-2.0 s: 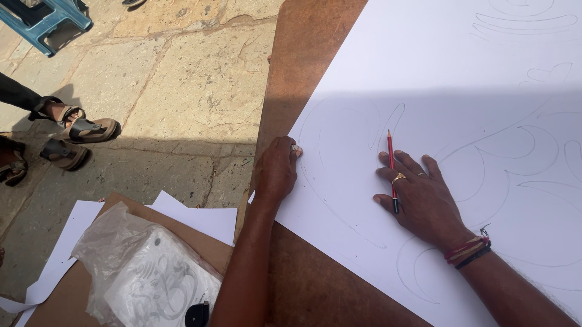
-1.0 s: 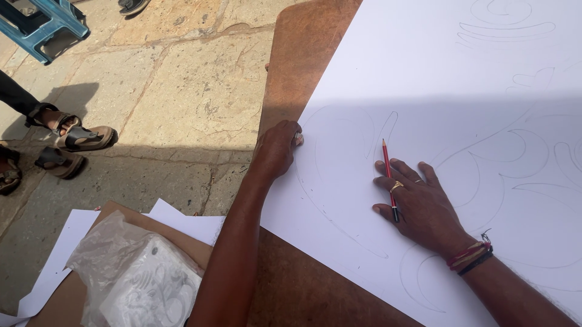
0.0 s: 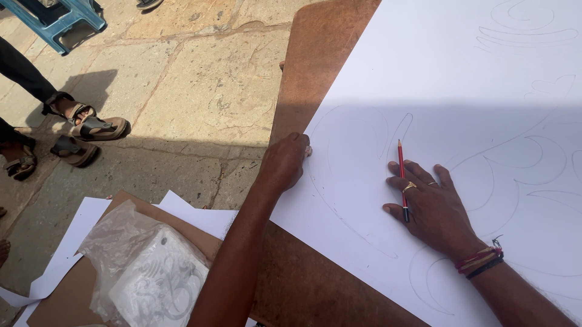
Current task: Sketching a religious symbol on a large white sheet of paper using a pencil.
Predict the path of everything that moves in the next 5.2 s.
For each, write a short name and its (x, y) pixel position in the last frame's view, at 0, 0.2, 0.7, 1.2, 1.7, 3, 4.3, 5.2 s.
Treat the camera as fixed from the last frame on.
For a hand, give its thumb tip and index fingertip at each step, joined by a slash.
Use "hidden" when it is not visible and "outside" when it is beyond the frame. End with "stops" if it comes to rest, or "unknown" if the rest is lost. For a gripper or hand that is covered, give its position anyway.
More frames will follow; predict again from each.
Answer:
red pencil: (403, 181) (403, 181) (404, 182) (404, 181) (401, 182) (345, 239) (392, 204) (330, 324)
small white eraser: (308, 151) (306, 159) (309, 179) (306, 148) (277, 166) (255, 199) (334, 238) (245, 235)
left hand: (301, 152)/(305, 152) (302, 160)/(302, 160) (306, 182)/(304, 180) (301, 151)/(303, 148) (279, 169)/(276, 165) (257, 202)/(253, 194) (337, 240)/(328, 241) (248, 237)/(246, 231)
right hand: (387, 209)/(392, 181) (387, 209)/(392, 181) (388, 210)/(393, 182) (387, 211)/(392, 182) (385, 210)/(390, 182) (341, 283)/(332, 244) (379, 236)/(378, 202) outside/(326, 305)

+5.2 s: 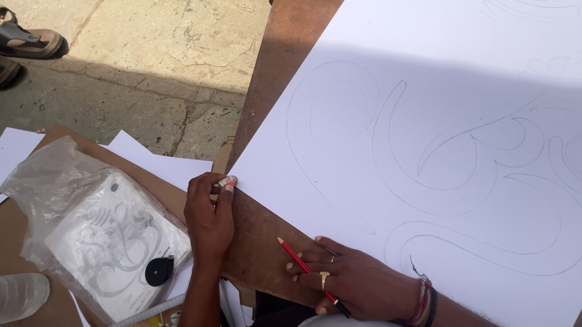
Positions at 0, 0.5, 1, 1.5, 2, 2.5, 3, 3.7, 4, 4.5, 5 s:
red pencil: (313, 277) (301, 255) (290, 132) (331, 114) (439, 116) hidden hidden (376, 64) (378, 58) (375, 60) (370, 64)
small white eraser: (227, 182) (233, 189) (234, 194) (256, 157) (241, 198) (249, 183) (259, 149) stops
large white sheet with pencil sketch: (447, 139) (447, 139) (447, 139) (447, 139) (447, 139) (449, 134) (463, 142) (463, 134) stops
left hand: (231, 184)/(228, 178) (236, 192)/(230, 185) (234, 197)/(227, 184) (254, 165)/(251, 152) (243, 203)/(235, 189) (250, 185)/(241, 173) (261, 152)/(251, 137) stops
right hand: (320, 296)/(309, 259) (301, 284)/(293, 254) (279, 177)/(282, 139) (321, 144)/(321, 118) (418, 138)/(428, 111) unknown

